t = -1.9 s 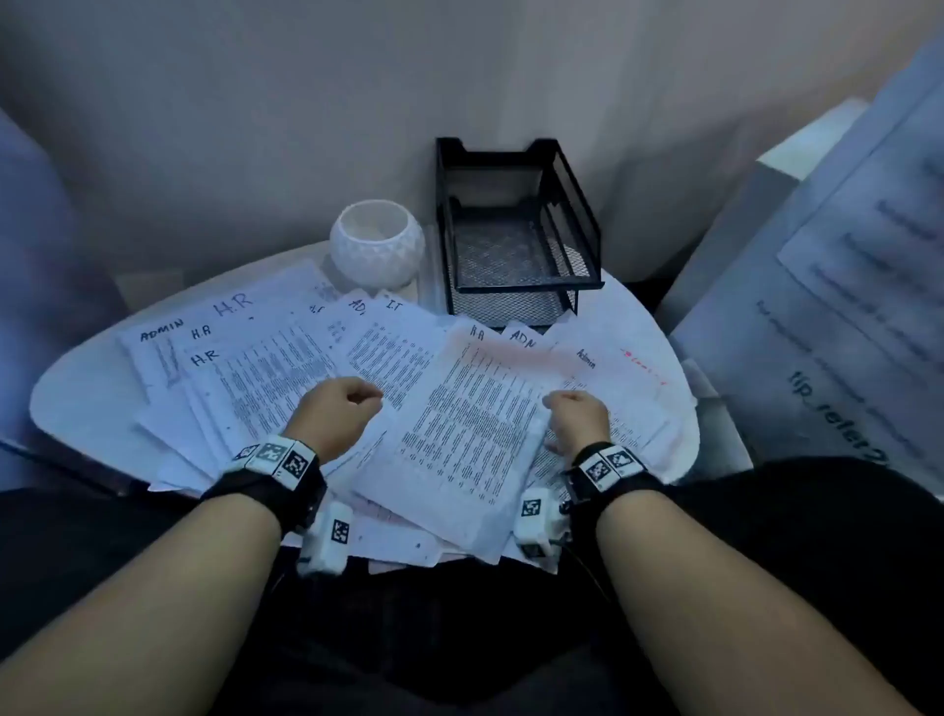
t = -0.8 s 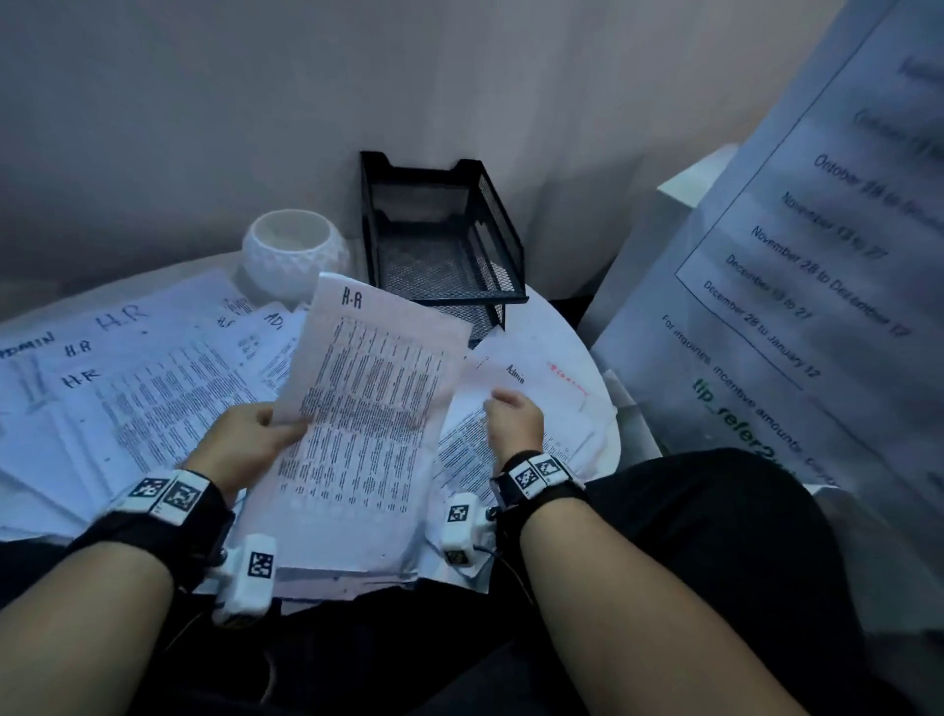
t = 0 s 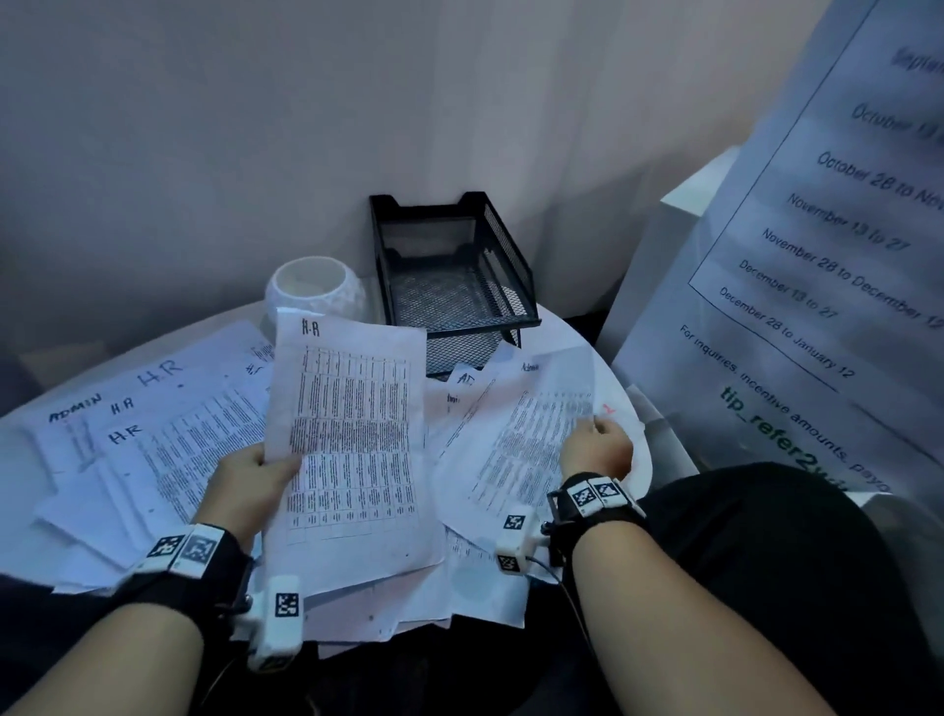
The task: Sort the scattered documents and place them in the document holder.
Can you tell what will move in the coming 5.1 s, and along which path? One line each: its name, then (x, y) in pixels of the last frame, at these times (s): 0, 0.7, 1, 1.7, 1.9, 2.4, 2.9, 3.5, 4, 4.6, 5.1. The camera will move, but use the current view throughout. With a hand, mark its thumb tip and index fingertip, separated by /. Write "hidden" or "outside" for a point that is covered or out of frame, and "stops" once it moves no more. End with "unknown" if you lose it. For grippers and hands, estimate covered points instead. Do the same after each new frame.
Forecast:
printed sheet marked HR: (351, 446) (314, 421) hidden hidden hidden hidden hidden hidden hidden hidden hidden
printed sheet marked Admin: (524, 443) (450, 398) (408, 471) (366, 455) (353, 453) (311, 438) hidden hidden hidden hidden hidden
unlabelled printed sheet: hidden hidden (540, 423) (509, 434) (560, 400) (439, 356) (360, 455) (296, 429) (286, 422) hidden hidden
printed sheet marked IT: hidden hidden hidden hidden hidden hidden hidden (418, 462) (457, 350) (371, 471) (342, 461)
left hand: (298, 456)/(301, 467) (292, 442)/(303, 426) (317, 418)/(340, 442) (297, 460)/(310, 463) (289, 457)/(299, 461) (284, 454)/(299, 453) (299, 465)/(310, 457) (234, 456)/(238, 449) (237, 446)/(242, 443) (318, 448)/(321, 437) (278, 453)/(283, 438)
right hand: (591, 423)/(581, 423) (533, 358)/(527, 370) (476, 417)/(474, 417) (544, 468)/(554, 473) (589, 432)/(596, 424) (493, 389)/(487, 386) (447, 452)/(448, 441) (445, 444)/(455, 457) (525, 337)/(522, 345) (442, 435)/(440, 437) (514, 466)/(524, 460)

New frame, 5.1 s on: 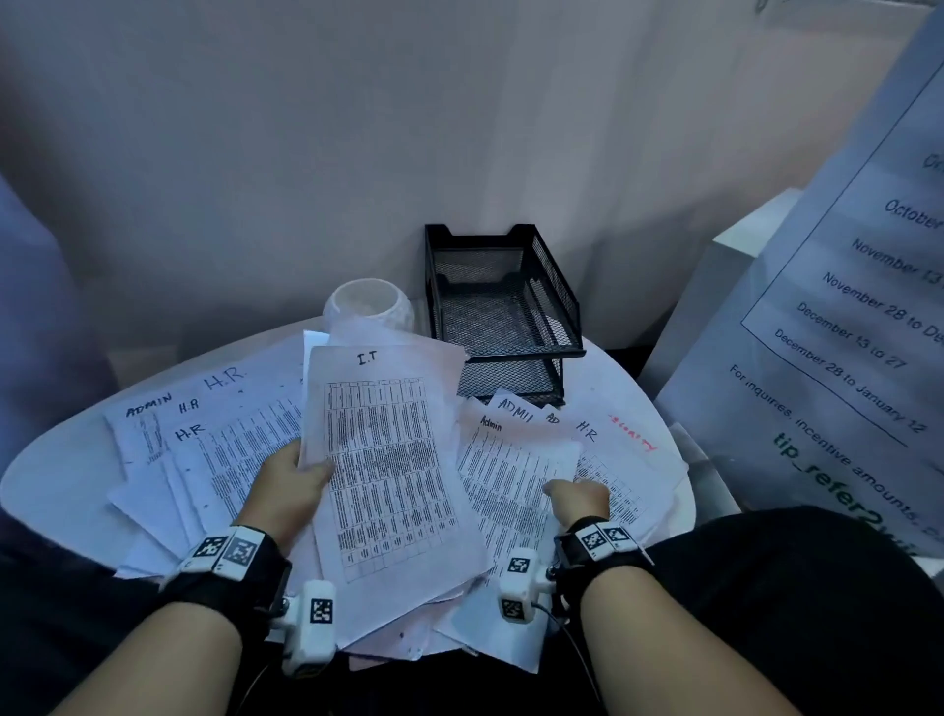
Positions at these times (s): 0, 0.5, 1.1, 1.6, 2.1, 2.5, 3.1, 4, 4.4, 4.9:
printed papers marked Admin: (506, 487) (521, 385) (444, 447) (428, 396) (429, 415) (425, 406) (394, 403) (468, 305) (441, 275) (464, 283)
left hand: (328, 462)/(333, 447) (320, 456)/(324, 441) (351, 412)/(373, 423) (353, 415)/(359, 418) (346, 441)/(362, 418) (370, 435)/(377, 416) (344, 412)/(355, 402) (292, 414)/(296, 417) (299, 408)/(304, 409) (311, 428)/(316, 429)
right hand: (552, 495)/(562, 491) (561, 350)/(560, 351) (508, 422)/(506, 422) (494, 374)/(497, 362) (506, 413)/(494, 415) (505, 419)/(492, 416) (479, 446)/(515, 429) (525, 373)/(526, 367) (498, 326)/(498, 321) (562, 409)/(556, 406)

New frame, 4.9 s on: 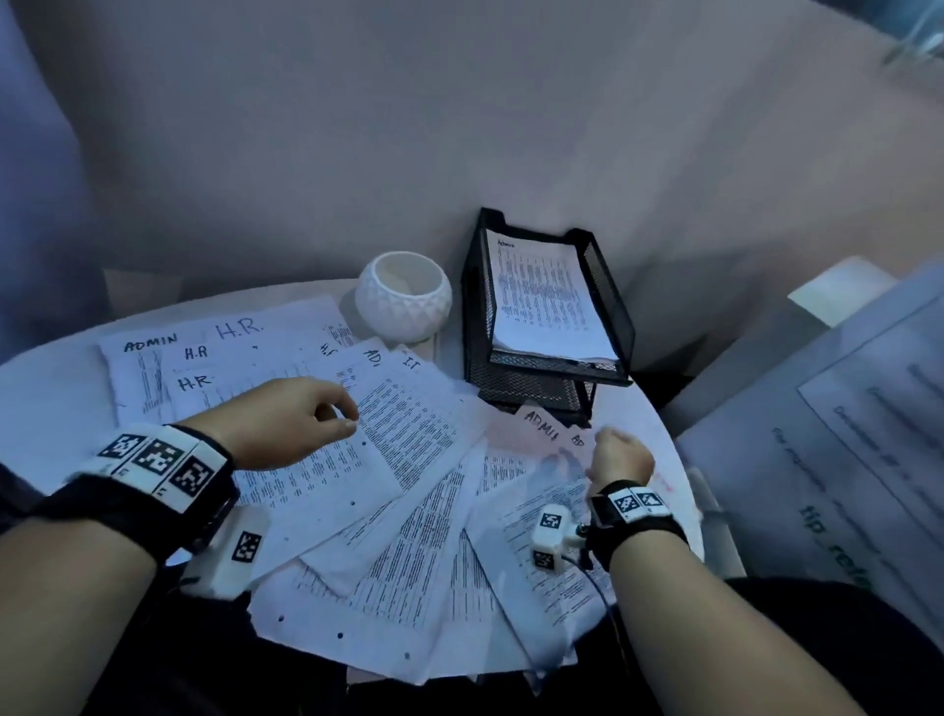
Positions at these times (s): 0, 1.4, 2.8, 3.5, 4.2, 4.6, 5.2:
printed sheet marked HR: (546, 561) (717, 452) (370, 446) (362, 337) hidden hidden hidden
unlabelled printed sheet: hidden hidden (558, 420) (429, 479) (411, 470) (413, 466) (423, 352)
printed sheet marked IT: hidden hidden hidden (749, 631) (749, 631) (740, 596) (615, 549)
left hand: (357, 420)/(359, 421) (404, 472)/(413, 477) (316, 430)/(325, 444) (383, 446)/(375, 461) (365, 445)/(352, 459) (366, 440)/(360, 457) (398, 444)/(400, 451)
right hand: (602, 440)/(594, 434) (719, 456)/(720, 450) (629, 418)/(622, 422) (528, 477)/(536, 471) (644, 554)/(687, 572) (676, 489)/(671, 481) (587, 429)/(588, 424)

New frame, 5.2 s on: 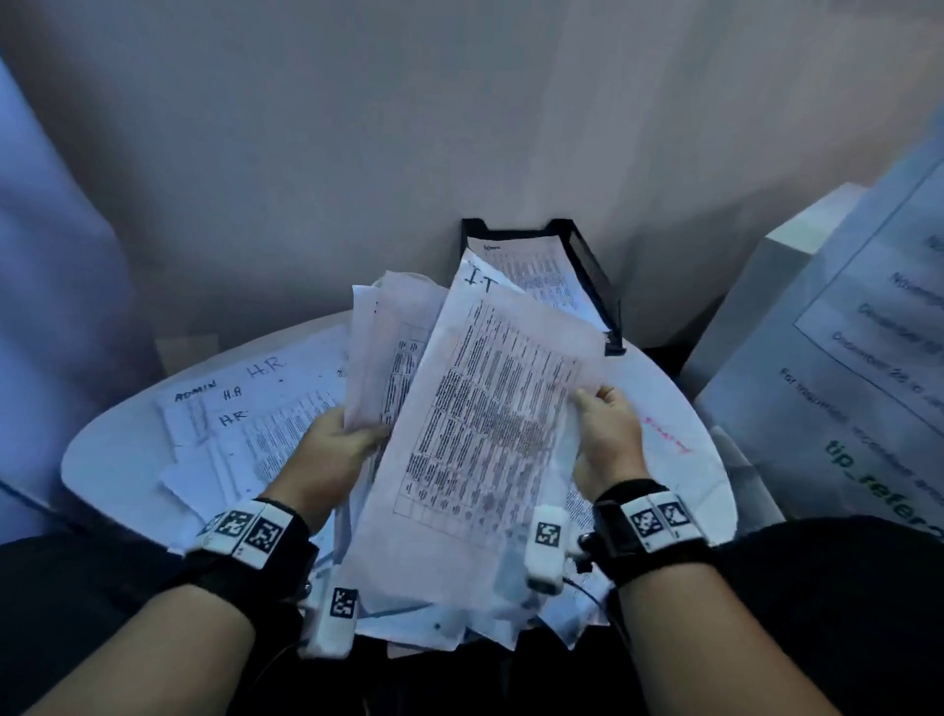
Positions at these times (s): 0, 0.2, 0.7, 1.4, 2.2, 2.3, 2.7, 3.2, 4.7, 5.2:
printed sheet marked IT: (479, 431) (459, 463) (430, 455) (416, 451) (439, 318) (435, 328) hidden hidden hidden hidden
printed sheet marked ADMIN: hidden hidden (594, 486) (628, 405) (465, 482) (458, 481) (435, 467) (429, 464) hidden hidden
printed papers marked SECURITY in red: (671, 461) (671, 461) (671, 461) (671, 461) (671, 461) (671, 461) (671, 461) (630, 461) (431, 361) (412, 400)
left hand: (389, 430)/(394, 437) (391, 411)/(413, 434) (372, 439)/(381, 439) (360, 434)/(369, 434) (382, 416)/(400, 419) (397, 411)/(399, 414) (383, 443)/(387, 431) (376, 443)/(381, 429) (369, 401)/(377, 390) (367, 427)/(377, 398)
right hand: (568, 394)/(568, 388) (536, 422)/(534, 417) (611, 499)/(637, 490) (674, 415)/(673, 414) (516, 458)/(515, 458) (511, 462)/(510, 459) (623, 474)/(638, 468) (655, 490)/(661, 486) (508, 402)/(513, 385) (487, 430)/(482, 409)

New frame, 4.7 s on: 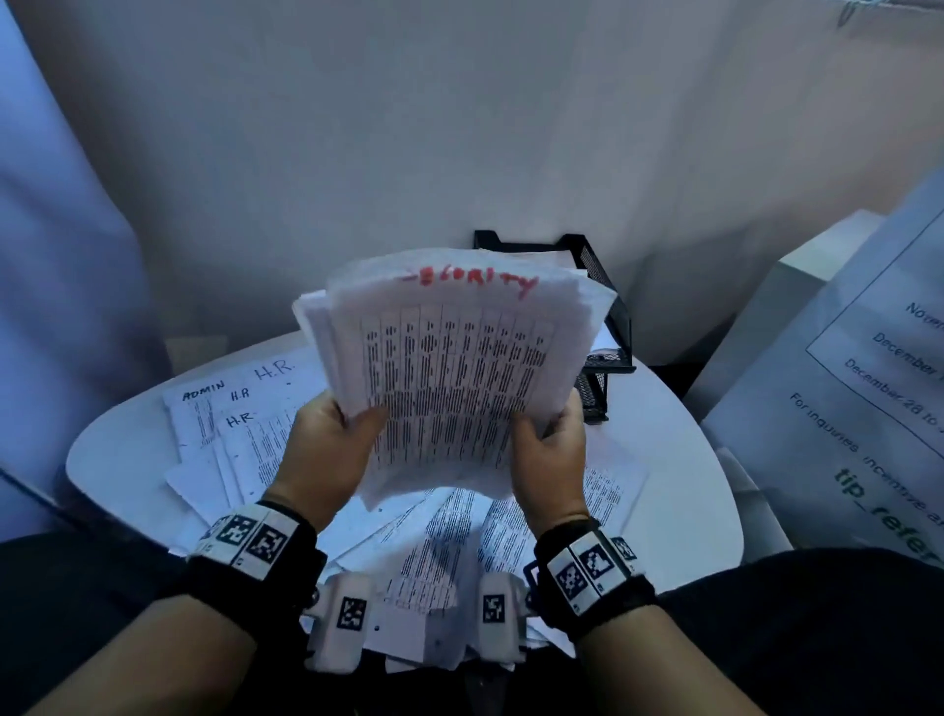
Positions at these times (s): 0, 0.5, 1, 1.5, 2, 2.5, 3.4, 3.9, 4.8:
printed papers marked SECURITY in red: (450, 376) (428, 414) (386, 365) (517, 321) (534, 292) (531, 289) (540, 298) stops
printed sheet marked TASKLIST: hidden hidden hidden (431, 557) (431, 557) (431, 557) (446, 539) (529, 421) (510, 471)
printed sheet marked HR: (263, 446) (263, 446) (263, 446) (263, 446) (263, 446) (263, 446) (263, 446) (263, 446) (338, 450)
left hand: (380, 411)/(388, 399) (377, 436)/(388, 408) (355, 390)/(358, 378) (396, 416)/(403, 430) (375, 426)/(393, 430) (372, 425)/(384, 428) (350, 455)/(353, 457) (289, 501)/(269, 482) (325, 490)/(285, 447)
right hand: (518, 417)/(524, 400) (496, 444)/(492, 422) (482, 471)/(489, 470) (536, 425)/(528, 419) (567, 357)/(563, 346) (561, 343)/(561, 338) (513, 495)/(516, 496) (600, 413)/(613, 418) (581, 465)/(577, 454)

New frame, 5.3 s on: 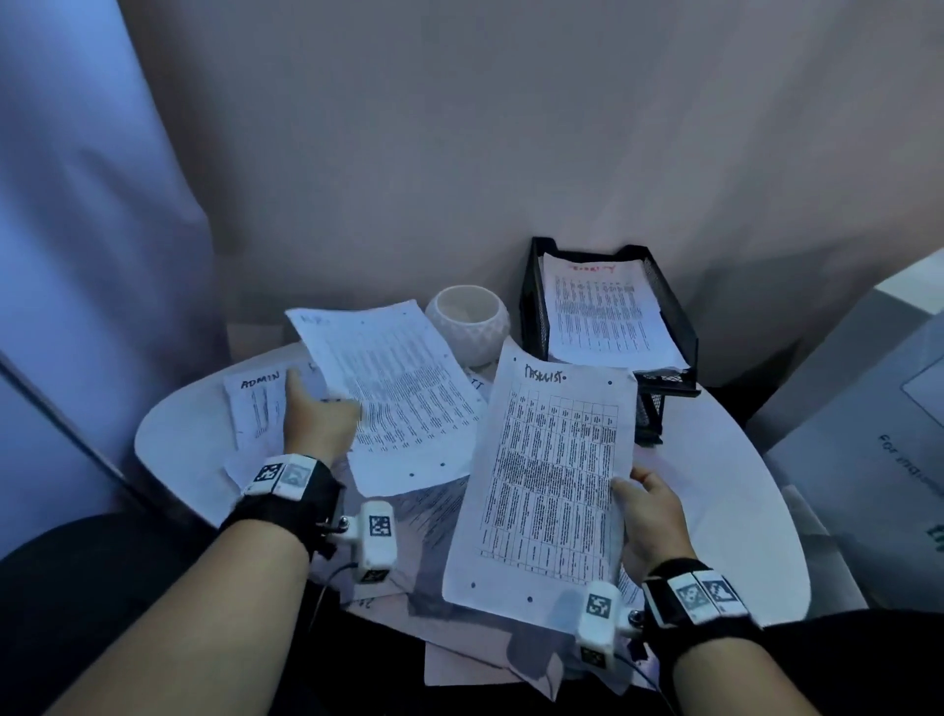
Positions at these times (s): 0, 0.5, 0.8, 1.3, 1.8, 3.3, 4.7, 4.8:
printed sheet marked HR: (391, 391) (430, 380) (450, 412) (374, 378) (378, 367) (441, 373) (391, 324) (393, 328)
printed sheet marked IT: (475, 434) (475, 434) (475, 434) (475, 434) (434, 468) (503, 493) (429, 376) (430, 365)
printed sheet marked I.T.: hidden hidden hidden hidden hidden hidden (520, 406) (500, 419)
left hand: (349, 406)/(304, 367) (370, 382)/(373, 390) (385, 392)/(384, 397) (353, 374)/(363, 367) (352, 377)/(366, 355) (441, 426)/(455, 432) (394, 414)/(407, 407) (397, 412)/(414, 409)
right hand: (609, 481)/(607, 470) (596, 470)/(586, 453) (532, 445)/(527, 426) (541, 474)/(557, 470) (505, 464)/(516, 474) (560, 473)/(555, 469) (584, 444)/(582, 443) (564, 462)/(558, 456)

